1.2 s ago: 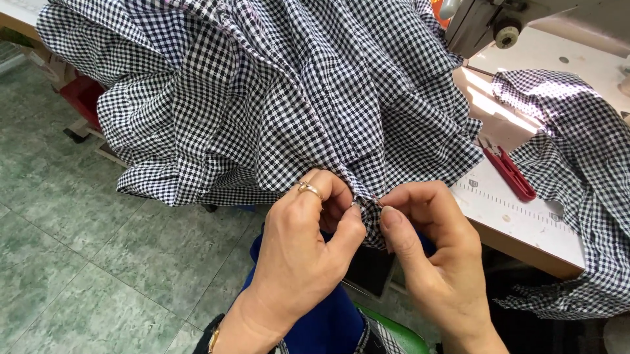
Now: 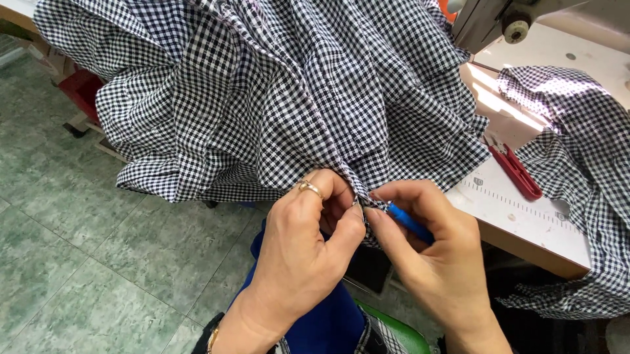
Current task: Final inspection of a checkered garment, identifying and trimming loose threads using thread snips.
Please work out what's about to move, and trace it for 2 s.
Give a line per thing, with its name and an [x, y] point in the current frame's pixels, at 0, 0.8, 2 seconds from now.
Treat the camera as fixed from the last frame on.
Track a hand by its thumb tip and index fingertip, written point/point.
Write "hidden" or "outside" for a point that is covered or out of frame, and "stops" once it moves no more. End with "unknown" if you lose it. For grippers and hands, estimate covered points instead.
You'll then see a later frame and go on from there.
right hand: [376, 213]/[379, 204] [391, 215]/[398, 201] [381, 214]/[381, 211]

